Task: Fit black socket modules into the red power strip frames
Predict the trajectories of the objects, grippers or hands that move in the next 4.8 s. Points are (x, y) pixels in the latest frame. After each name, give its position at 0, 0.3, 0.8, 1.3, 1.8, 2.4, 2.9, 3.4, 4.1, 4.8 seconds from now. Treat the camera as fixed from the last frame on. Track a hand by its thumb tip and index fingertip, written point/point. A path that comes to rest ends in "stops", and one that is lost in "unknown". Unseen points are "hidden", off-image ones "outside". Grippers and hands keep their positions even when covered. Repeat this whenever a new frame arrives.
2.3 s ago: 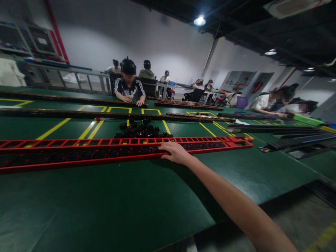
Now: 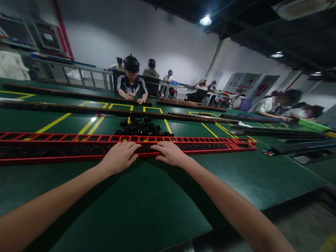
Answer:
right hand: (156, 157)/(150, 147) (159, 156)/(153, 144) (162, 156)/(158, 146) (161, 157)/(160, 149) (161, 156)/(159, 150) (161, 156)/(160, 150) (161, 156)/(159, 149) (160, 156)/(153, 146) stops

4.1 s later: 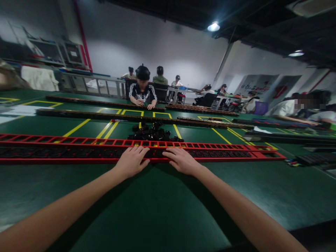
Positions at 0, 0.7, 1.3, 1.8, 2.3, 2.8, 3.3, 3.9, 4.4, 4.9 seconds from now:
left hand: (149, 158)/(149, 149) (149, 158)/(148, 149) (149, 158)/(148, 149) (149, 158)/(148, 149) (145, 159)/(139, 147) (143, 157)/(136, 149) stops
right hand: (170, 161)/(162, 153) (169, 161)/(162, 153) (169, 161)/(161, 153) (167, 162)/(161, 151) (175, 161)/(173, 149) (181, 161)/(179, 151) (173, 159)/(170, 151) (176, 157)/(178, 153) stops

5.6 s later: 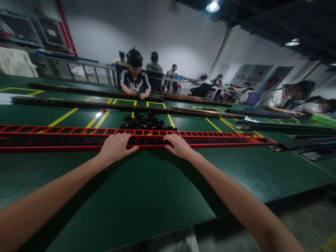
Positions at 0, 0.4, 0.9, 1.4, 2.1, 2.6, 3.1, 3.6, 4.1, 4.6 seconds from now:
right hand: (165, 146)/(162, 142) (165, 146)/(160, 141) (162, 147)/(156, 146) (177, 136)/(170, 137) (168, 141)/(161, 137) (160, 149)/(156, 143) (150, 147)/(148, 141) (154, 145)/(149, 140) (155, 145)/(150, 141) (154, 146)/(150, 143)

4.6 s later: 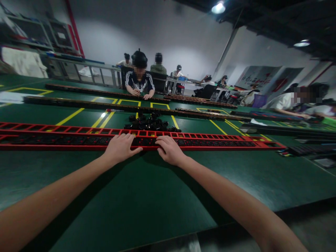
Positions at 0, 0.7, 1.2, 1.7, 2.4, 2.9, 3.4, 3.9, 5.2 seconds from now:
right hand: (158, 148)/(154, 144) (160, 145)/(156, 142) (160, 146)/(157, 144) (159, 146)/(157, 144) (156, 151)/(158, 139) (165, 150)/(164, 140) (164, 144)/(163, 144) (162, 145)/(158, 140) (160, 148)/(155, 141)

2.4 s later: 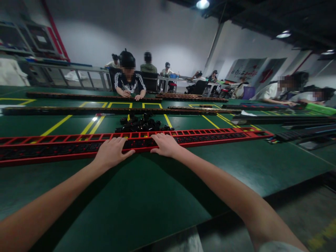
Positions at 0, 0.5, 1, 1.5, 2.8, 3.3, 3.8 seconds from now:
right hand: (150, 152)/(151, 139) (159, 149)/(157, 140) (157, 144)/(156, 144) (154, 145)/(150, 140) (152, 148)/(147, 142) (153, 147)/(151, 144) (153, 147)/(152, 145)

